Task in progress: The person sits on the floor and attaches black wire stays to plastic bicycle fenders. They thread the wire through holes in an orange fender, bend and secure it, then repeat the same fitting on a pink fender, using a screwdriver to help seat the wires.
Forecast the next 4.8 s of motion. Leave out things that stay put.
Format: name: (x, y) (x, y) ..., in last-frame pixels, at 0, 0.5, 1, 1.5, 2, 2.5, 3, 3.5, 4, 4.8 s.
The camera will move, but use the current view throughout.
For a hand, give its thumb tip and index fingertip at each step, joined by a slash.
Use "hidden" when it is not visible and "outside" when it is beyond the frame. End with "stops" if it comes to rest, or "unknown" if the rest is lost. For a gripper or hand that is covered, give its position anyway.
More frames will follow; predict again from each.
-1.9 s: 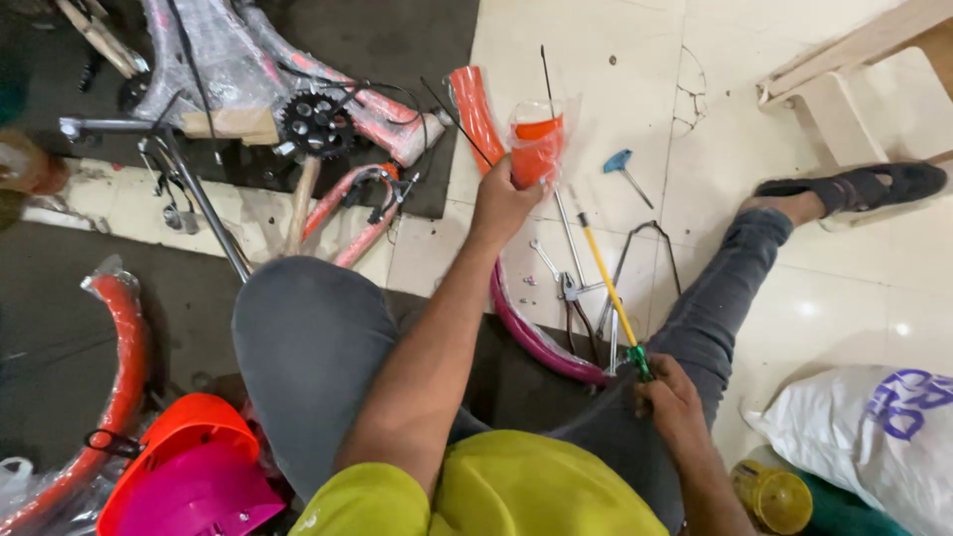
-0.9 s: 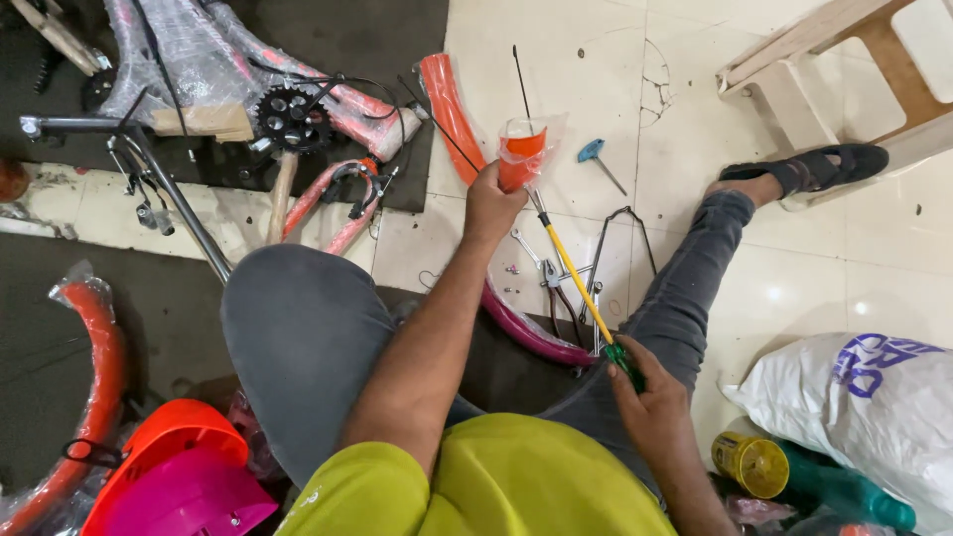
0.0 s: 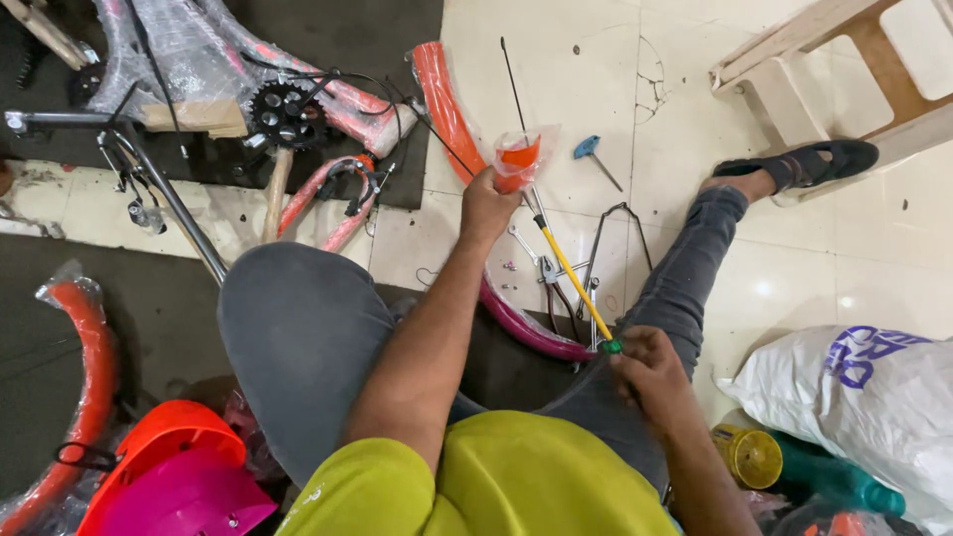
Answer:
orange fender with black wire stay: (509, 171) (507, 175) (504, 178) (501, 182) (494, 178) (495, 179) (489, 185) (494, 181) (495, 176) (495, 173)
yellow screwdriver with green handle: (581, 290) (579, 295) (572, 299) (571, 305) (565, 304) (570, 291) (559, 299) (567, 304) (565, 298) (562, 298)
left hand: (520, 193)/(513, 177) (518, 196)/(515, 178) (517, 199)/(515, 180) (513, 197)/(511, 179) (512, 195)/(510, 172) (511, 200)/(508, 180) (504, 205)/(504, 184) (509, 200)/(508, 174) stops
right hand: (622, 354)/(624, 338) (616, 356)/(623, 342) (609, 362)/(607, 349) (603, 359)/(598, 349) (598, 359)/(592, 351) (604, 362)/(608, 341) (593, 366)/(598, 349) (607, 364)/(599, 351) (590, 364)/(598, 348) (591, 363)/(595, 347)

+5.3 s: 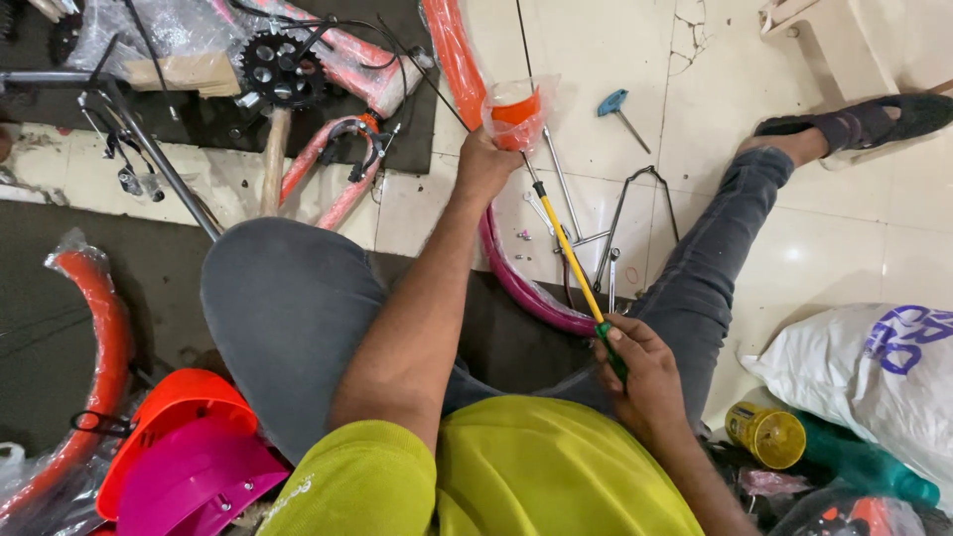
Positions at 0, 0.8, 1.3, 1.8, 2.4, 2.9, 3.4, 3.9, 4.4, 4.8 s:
orange fender with black wire stay: (508, 127) (516, 127) (517, 111) (518, 53) (538, 34) (542, 36) (544, 51) (544, 55) (544, 55) (542, 42)
yellow screwdriver with green handle: (575, 264) (590, 264) (577, 249) (604, 227) (659, 186) (665, 184) (659, 195) (649, 188) stops
left hand: (521, 154)/(522, 129) (526, 153)/(526, 124) (533, 139)/(527, 107) (532, 79)/(520, 48) (554, 61)/(528, 37) (553, 69)/(534, 38) (553, 76)/(534, 44) (550, 81)/(544, 54) (551, 83)/(542, 60) (551, 75)/(543, 51)
right hand: (614, 332)/(604, 321) (638, 331)/(626, 318) (595, 297)/(593, 274) (610, 286)/(617, 263) (723, 296)/(720, 252) (739, 306)/(730, 260) (725, 325)/(708, 267) (703, 318)/(696, 258) (700, 311)/(695, 253) (706, 305)/(698, 252)

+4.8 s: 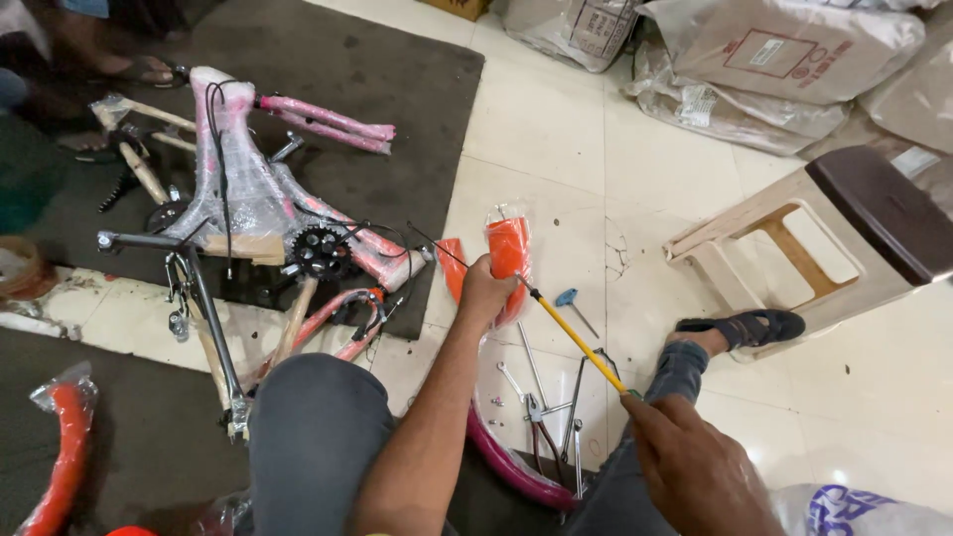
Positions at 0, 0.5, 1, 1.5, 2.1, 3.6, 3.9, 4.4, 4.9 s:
orange fender with black wire stay: (509, 259) (508, 261) (505, 264) (496, 273) (496, 283) (502, 286) (507, 289) (509, 303) (514, 311)
yellow screwdriver with green handle: (587, 350) (594, 363) (598, 360) (581, 362) (578, 367) (627, 379) (564, 405) (544, 411) (544, 411)
left hand: (516, 279)/(510, 264) (514, 280)/(507, 264) (512, 281)/(506, 264) (508, 291)/(503, 276) (505, 302)/(501, 289) (509, 306)/(506, 287) (514, 308)/(508, 289) (505, 284)/(502, 308) (501, 283)/(512, 298)
right hand: (637, 438)/(625, 396) (636, 447)/(625, 403) (628, 459)/(616, 405) (623, 489)/(602, 432) (614, 491)/(603, 440) (655, 445)/(657, 423) (573, 452)/(572, 435) (541, 439)/(552, 421) (514, 259)/(520, 269)

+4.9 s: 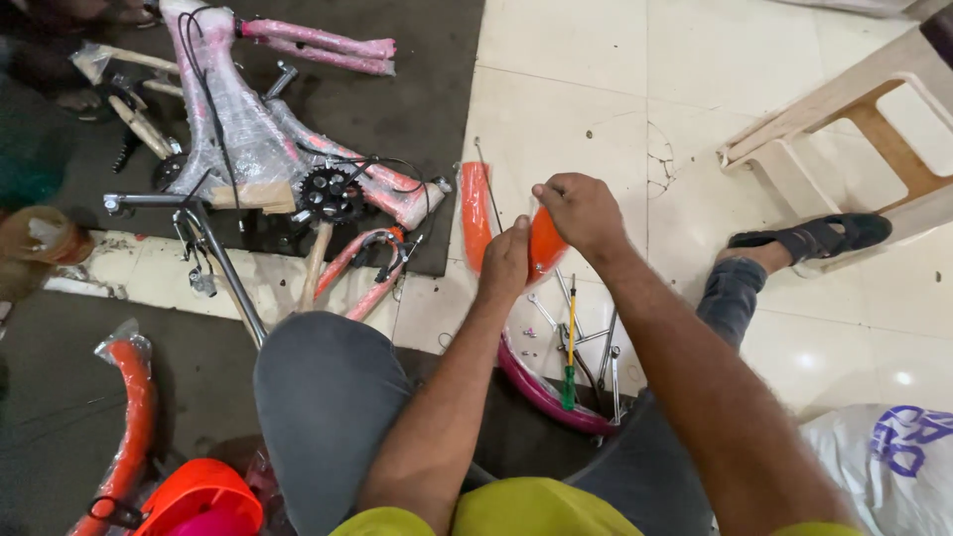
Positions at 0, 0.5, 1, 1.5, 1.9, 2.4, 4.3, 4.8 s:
orange fender with black wire stay: (539, 250) (537, 226) (544, 279) (688, 321) (700, 336) (715, 335) (450, 449) (331, 412)
left hand: (523, 220)/(538, 232) (533, 208)/(523, 233) (353, 159)/(418, 188) (441, 181)/(491, 167) (469, 207)/(489, 201) (542, 232)/(540, 224) (363, 423)/(329, 452) (425, 429)/(299, 446)
right hand: (535, 192)/(544, 201) (656, 131)/(647, 166) (658, 260)/(613, 254) (880, 383)/(905, 344) (853, 424)/(917, 414) (817, 390)/(918, 388) unknown

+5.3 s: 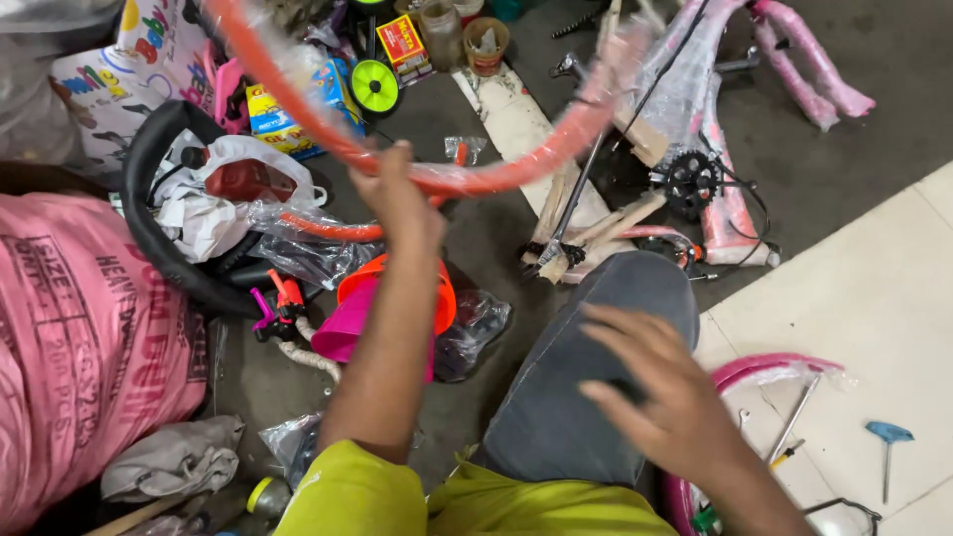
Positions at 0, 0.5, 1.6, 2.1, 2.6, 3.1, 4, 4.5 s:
orange fender with black wire stay: (432, 179) (351, 201) hidden (491, 164) stops
long pink fender: (715, 380) (715, 380) (715, 380) (715, 380) (715, 380) (715, 380) (715, 380) (826, 330)
short pink fender: (724, 383) (724, 383) (724, 383) (743, 395) (762, 399) (887, 447) (897, 491) (897, 491)
left hand: (401, 149)/(367, 139) (327, 171)/(334, 185) (638, 134)/(654, 113) (933, 406)/outside (924, 383)/(935, 343) (903, 362)/(906, 322) (892, 365)/(897, 324) (890, 347)/(887, 275)
right hand: (588, 390)/(591, 325) (801, 479)/(800, 471) (771, 487)/(772, 484) (683, 439)/(690, 441) (713, 434)/(712, 443) (827, 475)/(818, 468) (732, 431)/(765, 432) (717, 416)/(730, 420)

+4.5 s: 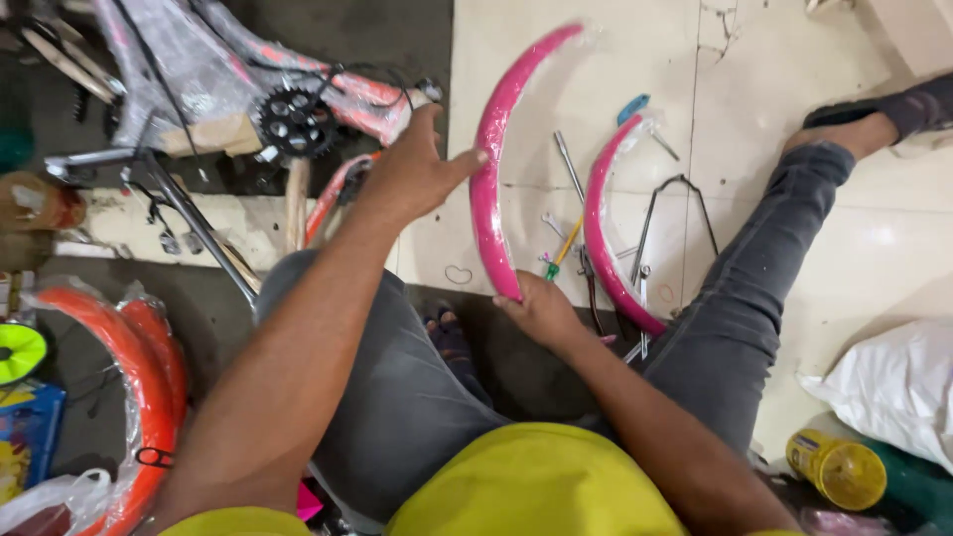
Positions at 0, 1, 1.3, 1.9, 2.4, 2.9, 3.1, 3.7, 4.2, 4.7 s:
long pink fender: (487, 156) (452, 195) (442, 189) (441, 170) (633, 189) outside (433, 108) (480, 385) (485, 387) (487, 356)
left hand: (484, 162)/(432, 109) (353, 82)/(381, 59) (322, 89)/(355, 57) (306, 94)/(299, 46) (111, 159)/(125, 112) outside (901, 63)/(883, 29) (581, 306)/(584, 297) (549, 325)/(533, 300) (556, 270)/(564, 255)
right hand: (498, 302)/(509, 291) (765, 349)/(722, 285) (704, 344)/(659, 306) (709, 328)/(690, 296) (859, 321)/(858, 280) outside outside (593, 290)/(586, 282) (561, 317)/(550, 311) (513, 355)/(498, 329)

